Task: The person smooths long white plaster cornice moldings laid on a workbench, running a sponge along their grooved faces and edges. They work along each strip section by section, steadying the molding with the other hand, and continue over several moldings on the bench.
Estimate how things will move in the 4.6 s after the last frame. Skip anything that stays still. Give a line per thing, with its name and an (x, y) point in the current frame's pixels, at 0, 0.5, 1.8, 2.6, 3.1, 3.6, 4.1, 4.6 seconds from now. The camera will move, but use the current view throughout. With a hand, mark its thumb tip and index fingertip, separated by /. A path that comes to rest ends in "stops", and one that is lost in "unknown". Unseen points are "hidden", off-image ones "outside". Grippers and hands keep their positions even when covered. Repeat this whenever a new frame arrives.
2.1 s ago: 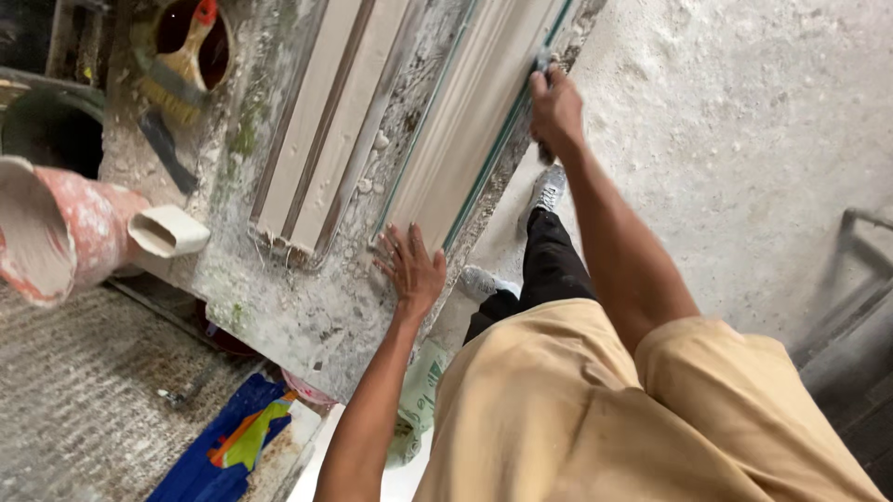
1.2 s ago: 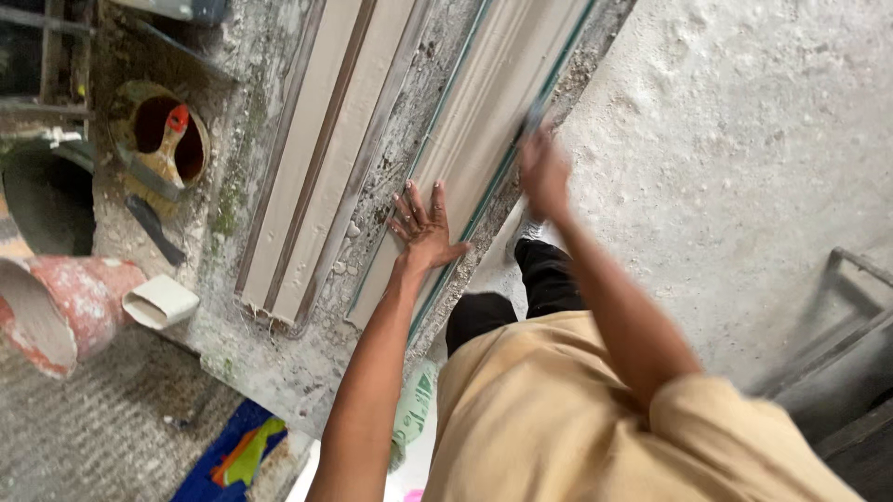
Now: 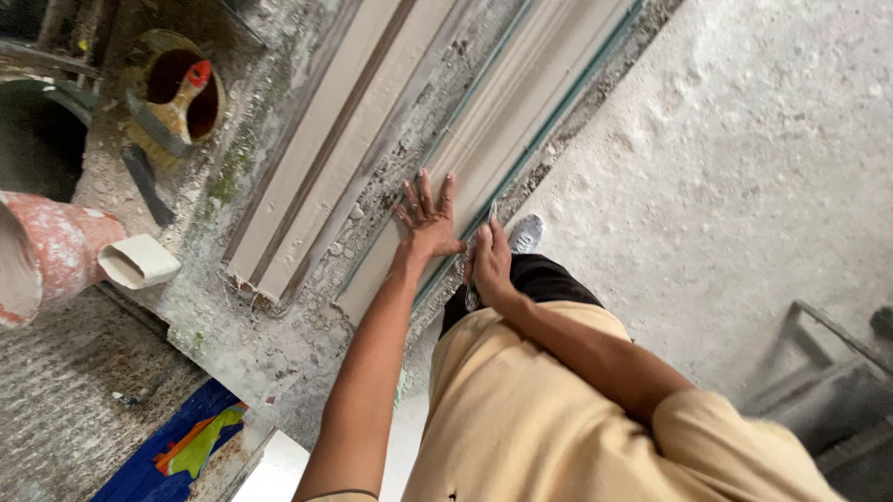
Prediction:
small metal scraper knife: (483, 244) (565, 140) (649, 40) (535, 186) (530, 193) (581, 115) outside outside
left hand: (470, 245)/(446, 171) (472, 252)/(448, 171) (472, 247)/(448, 168) (467, 243)/(444, 175) (467, 247)/(443, 179) (477, 209)/(447, 164) (581, 50)/(555, 4) (566, 60)/(542, 14)
right hand: (484, 215)/(482, 204) (595, 84)/(570, 104) outside (556, 137)/(534, 150) (533, 161)/(517, 170) (593, 82)/(569, 81) outside outside

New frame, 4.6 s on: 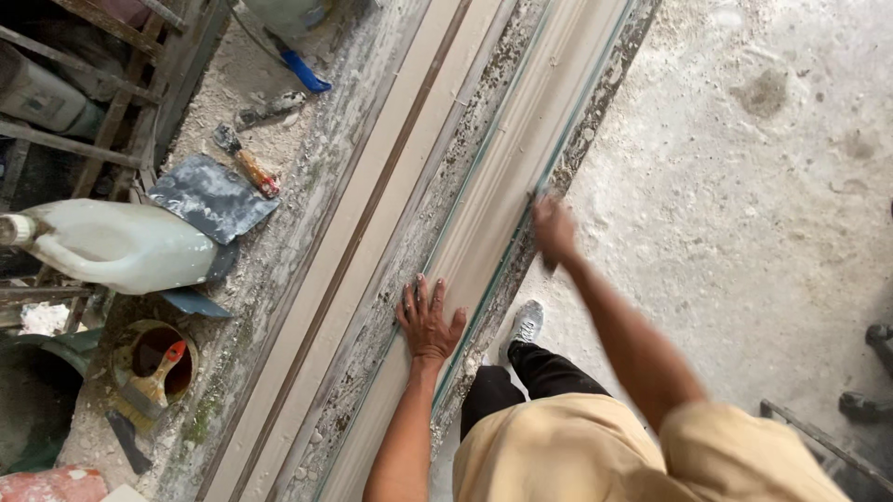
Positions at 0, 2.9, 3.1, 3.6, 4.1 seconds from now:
small metal scraper knife: (544, 220) (637, 21) (613, 71) (528, 225) (532, 234)
left hand: (465, 307)/(441, 276) (524, 205)/(487, 157) (501, 198)/(466, 164) (477, 260)/(446, 234) (477, 259)/(448, 239)
right hand: (531, 190)/(543, 189) (606, 1)/(614, 5) (594, 28)/(596, 48) (514, 201)/(530, 192) (530, 186)/(540, 174)

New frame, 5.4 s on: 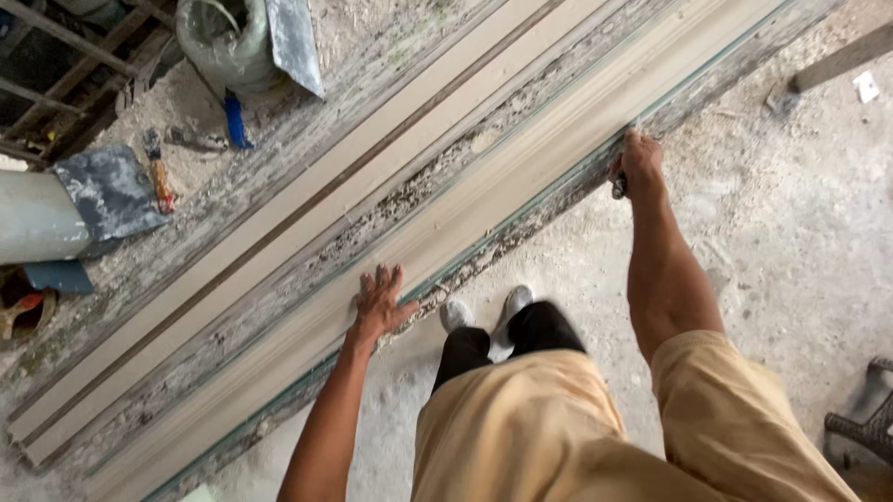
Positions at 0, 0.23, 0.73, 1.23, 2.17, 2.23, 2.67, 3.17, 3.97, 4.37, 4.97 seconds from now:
small metal scraper knife: (624, 162) (505, 246) (713, 87) (730, 74) (767, 49) (729, 82) outside (706, 84) outside outside outside
left hand: (418, 302)/(396, 259) (417, 290)/(401, 257) (535, 205)/(509, 162) (544, 205)/(511, 166) (674, 102)/(643, 58) (679, 101)/(643, 59) (664, 100)/(633, 68) (657, 93)/(629, 72) (653, 106)/(625, 75) (706, 73)/(662, 37) (699, 76)/(660, 42)
right hand: (620, 123)/(607, 145) (521, 203)/(531, 203) (714, 37)/(700, 64) (708, 67)/(732, 36) outside/(759, 24) (747, 25)/(733, 45) outside (712, 45)/(713, 59) outside outside outside

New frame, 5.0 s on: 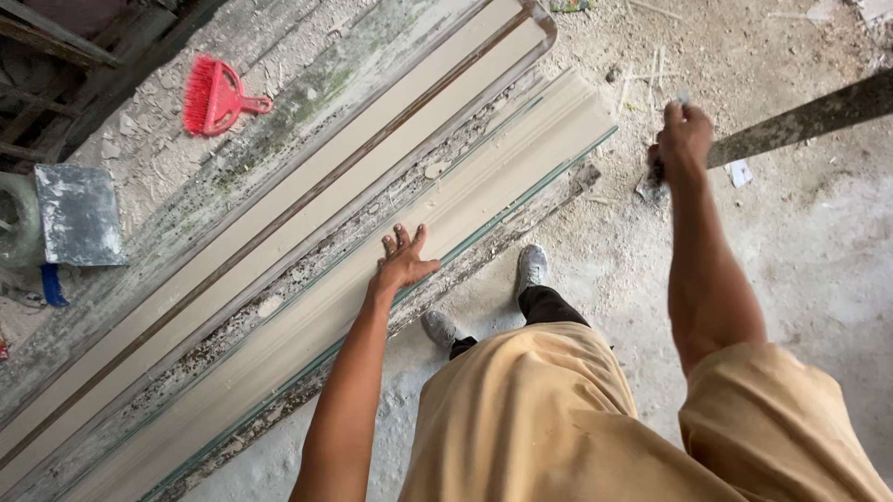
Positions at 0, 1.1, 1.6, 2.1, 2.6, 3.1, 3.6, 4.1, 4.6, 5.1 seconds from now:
small metal scraper knife: (670, 134) (449, 284) (457, 283) (521, 242) (635, 174) (604, 209) (594, 195) (615, 187) (604, 170) (613, 157)
left hand: (443, 264)/(423, 220) (431, 278)/(424, 228) (433, 280)/(423, 230) (431, 277)/(421, 230) (428, 273)/(419, 230) (424, 272)/(415, 234) (423, 267)/(414, 233) (426, 260)/(413, 231) stops
right hand: (656, 103)/(652, 116) (474, 238)/(471, 240) (483, 233)/(468, 239) (535, 245)/(522, 223) (613, 175)/(608, 167) (609, 196)/(599, 195) (597, 190)/(589, 198) (621, 182)/(613, 181) (607, 169)/(596, 172) (618, 153)/(609, 167)

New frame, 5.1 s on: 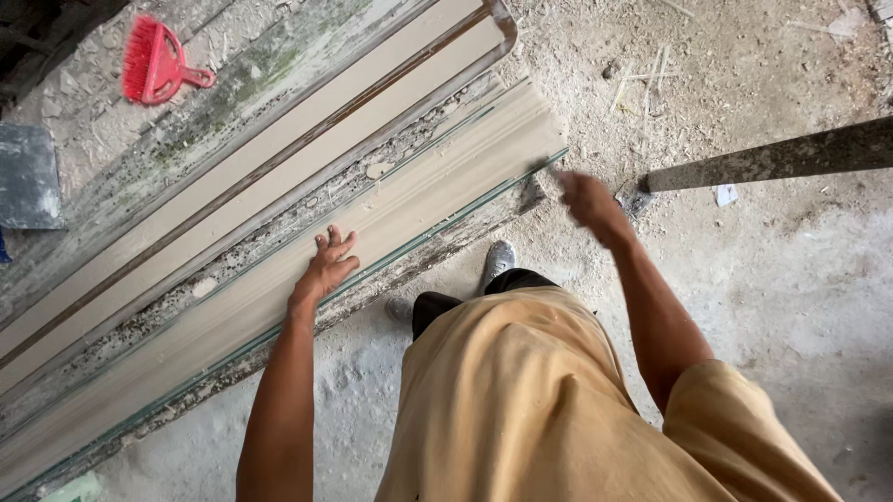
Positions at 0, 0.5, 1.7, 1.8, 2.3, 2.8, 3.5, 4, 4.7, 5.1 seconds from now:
small metal scraper knife: (561, 179) (430, 261) (577, 182) (575, 185) (561, 176) (558, 157) (548, 128) (538, 114) (586, 152) (585, 145)
left hand: (362, 259)/(357, 227) (358, 264)/(356, 230) (503, 184)/(472, 129) (528, 183)/(496, 118) (538, 195)/(499, 125) (539, 192)/(502, 119) (533, 192)/(502, 121) (532, 191)/(503, 119) (530, 179)/(504, 115) (488, 166)/(457, 122)
right hand: (564, 177)/(557, 188) (441, 266)/(441, 262) (588, 174)/(580, 169) (575, 181)/(567, 178) (565, 179)/(557, 177) (564, 156)/(555, 159) (555, 126)/(546, 138) (546, 112)/(537, 119) (587, 146)/(587, 151) (585, 146)/(575, 142)

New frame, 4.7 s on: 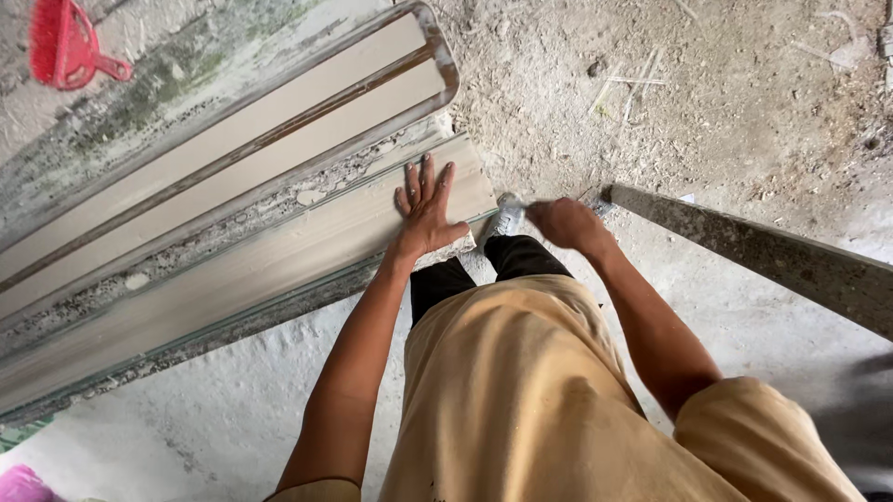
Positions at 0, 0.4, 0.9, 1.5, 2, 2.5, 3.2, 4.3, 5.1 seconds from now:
small metal scraper knife: (527, 209) (522, 211) (387, 180) (505, 119) (595, 93) (398, 164) (491, 226) (247, 241) (430, 156)
left hand: (466, 231)/(450, 161) (424, 218)/(398, 165) (365, 247)/(319, 199) (345, 240)/(297, 193) (332, 228)/(295, 200) (311, 211)/(291, 203) (301, 217)/(291, 207) (224, 257)/(225, 237) (278, 250)/(265, 211)
right hand: (527, 207)/(530, 205) (521, 215)/(514, 204) (369, 191)/(362, 175) (488, 119)/(511, 119) (559, 105)/(583, 105) (394, 183)/(397, 170) (514, 186)/(487, 196) (232, 225)/(265, 211) (423, 136)/(440, 139)

